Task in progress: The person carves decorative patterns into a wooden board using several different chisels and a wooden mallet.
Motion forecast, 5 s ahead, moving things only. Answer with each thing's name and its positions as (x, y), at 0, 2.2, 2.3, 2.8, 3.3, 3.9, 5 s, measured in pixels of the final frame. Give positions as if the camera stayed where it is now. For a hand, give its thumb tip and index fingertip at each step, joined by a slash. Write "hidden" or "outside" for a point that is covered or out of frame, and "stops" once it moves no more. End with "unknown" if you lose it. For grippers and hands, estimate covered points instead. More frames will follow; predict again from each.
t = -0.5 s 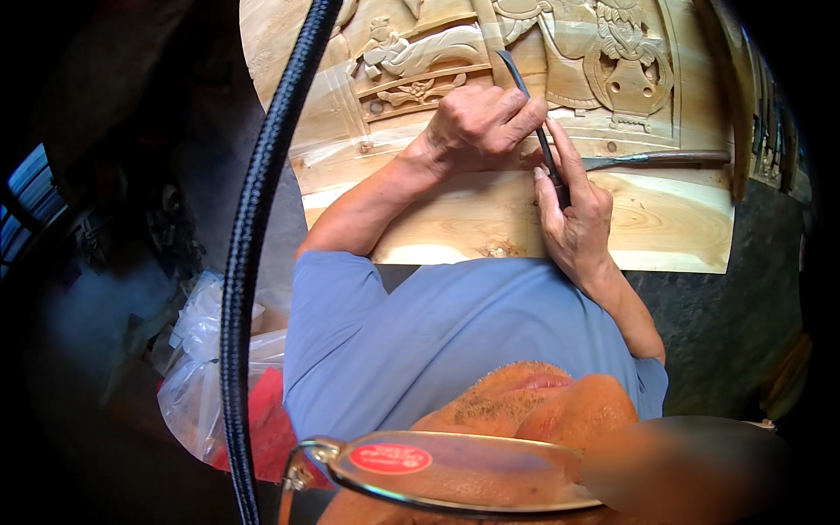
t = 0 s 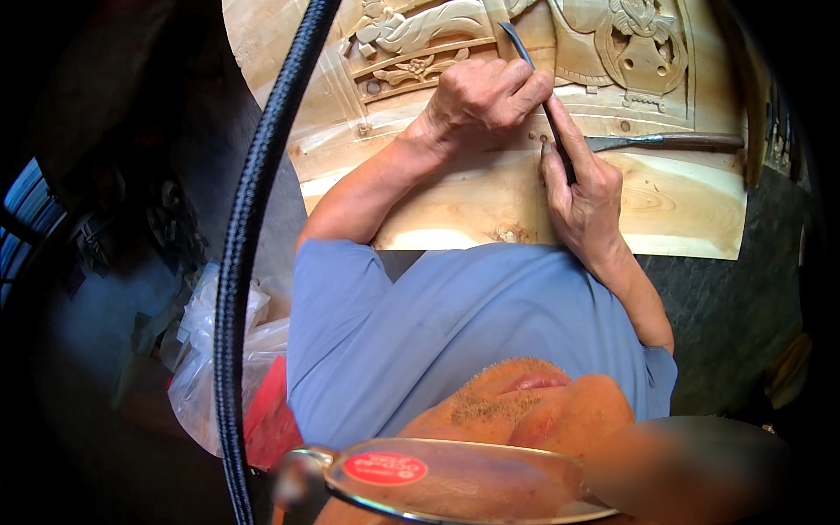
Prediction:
dark curved carving chisel: (546, 108) (546, 101) (546, 101) (545, 96) (547, 95) (548, 91) (544, 83)
left hand: (535, 92)/(541, 78) (533, 89)/(541, 74) (532, 89)/(541, 74) (528, 79)/(538, 66) (527, 81)/(541, 65) (527, 80)/(541, 64) (534, 71)/(539, 57)
right hand: (554, 152)/(548, 93) (556, 149)/(549, 87) (555, 147)/(548, 85) (555, 141)/(544, 79) (560, 141)/(548, 80) (563, 140)/(550, 76) (557, 133)/(545, 69)

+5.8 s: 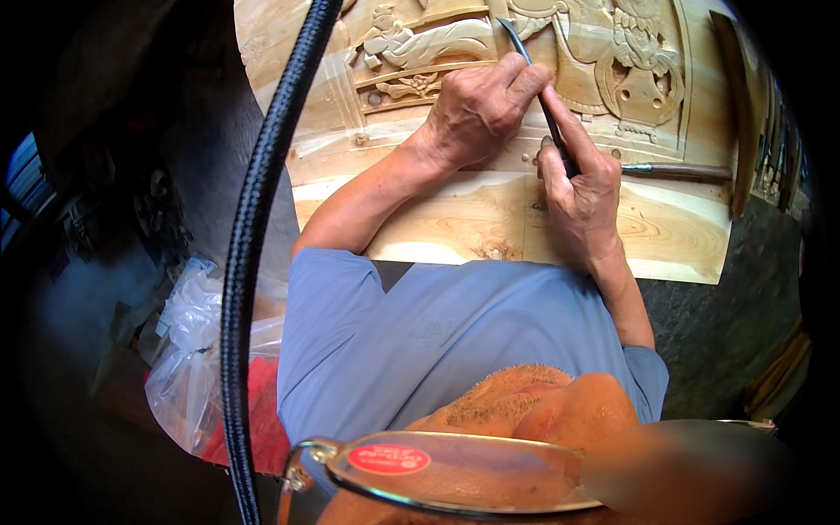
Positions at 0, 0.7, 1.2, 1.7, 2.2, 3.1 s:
dark curved carving chisel: (542, 101) (546, 102) (540, 97) (538, 88) (642, 150) (744, 133)
left hand: (530, 87)/(542, 73) (535, 91)/(546, 75) (530, 85)/(543, 67) (529, 82)/(542, 53) (529, 124)/(564, 108) (532, 102)/(550, 87)
right hand: (549, 149)/(546, 89) (555, 149)/(549, 87) (549, 144)/(544, 85) (543, 131)/(543, 72) (624, 192)/(647, 144) (721, 171)/(744, 143)

